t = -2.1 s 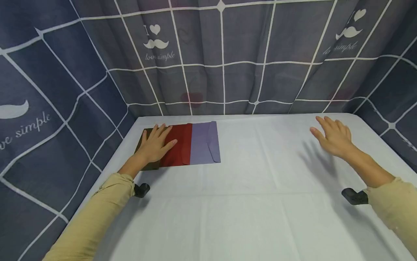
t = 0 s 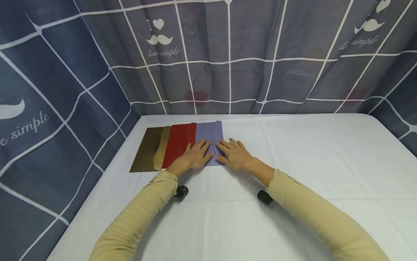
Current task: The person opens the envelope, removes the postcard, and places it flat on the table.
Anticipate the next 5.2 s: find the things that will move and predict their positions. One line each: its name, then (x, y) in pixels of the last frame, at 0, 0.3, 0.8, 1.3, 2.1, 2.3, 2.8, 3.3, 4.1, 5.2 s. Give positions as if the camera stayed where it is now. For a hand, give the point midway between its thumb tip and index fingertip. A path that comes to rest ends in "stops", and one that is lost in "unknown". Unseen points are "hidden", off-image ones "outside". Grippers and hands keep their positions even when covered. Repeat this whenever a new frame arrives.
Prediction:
purple envelope: (210, 143) (210, 143) (214, 145) (226, 153) (258, 160) (260, 162) stops
left hand: (210, 148) (211, 150) (216, 151) (227, 148) (252, 155) (252, 158) (249, 164) (248, 165) unknown

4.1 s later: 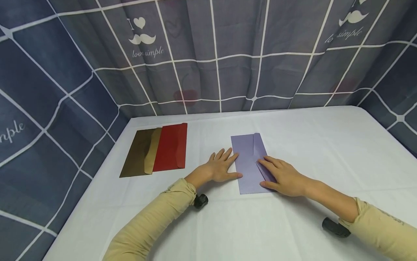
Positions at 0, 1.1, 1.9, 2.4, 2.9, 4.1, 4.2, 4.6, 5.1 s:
right hand: (260, 172) (260, 169) (263, 167) (264, 167) (265, 167) (279, 167) (280, 166) (280, 164) (274, 151)

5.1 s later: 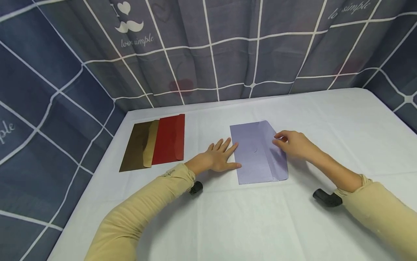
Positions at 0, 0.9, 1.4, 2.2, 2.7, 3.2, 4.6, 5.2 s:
right hand: (273, 142) (269, 147) (267, 151) (264, 143) (264, 139) stops

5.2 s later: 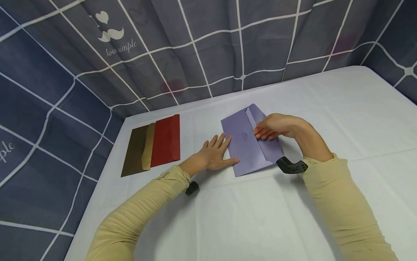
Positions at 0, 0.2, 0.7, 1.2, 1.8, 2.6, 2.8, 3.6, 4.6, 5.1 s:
green postcard with Chinese characters: hidden hidden hidden hidden (256, 135) (258, 135) (258, 135) (258, 134) (263, 132) (267, 131)
right hand: (255, 131) (256, 130) (256, 129) (256, 128) (261, 129) (254, 129) (253, 131) (261, 125) (269, 126) (275, 124)

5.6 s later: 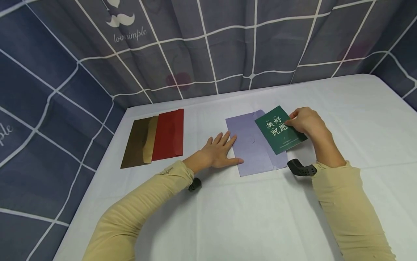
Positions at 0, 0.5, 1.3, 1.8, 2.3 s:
green postcard with Chinese characters: (280, 130) (288, 129) (301, 130) (304, 130) (316, 131)
right hand: (291, 122) (299, 121) (313, 122) (317, 124) (332, 125)

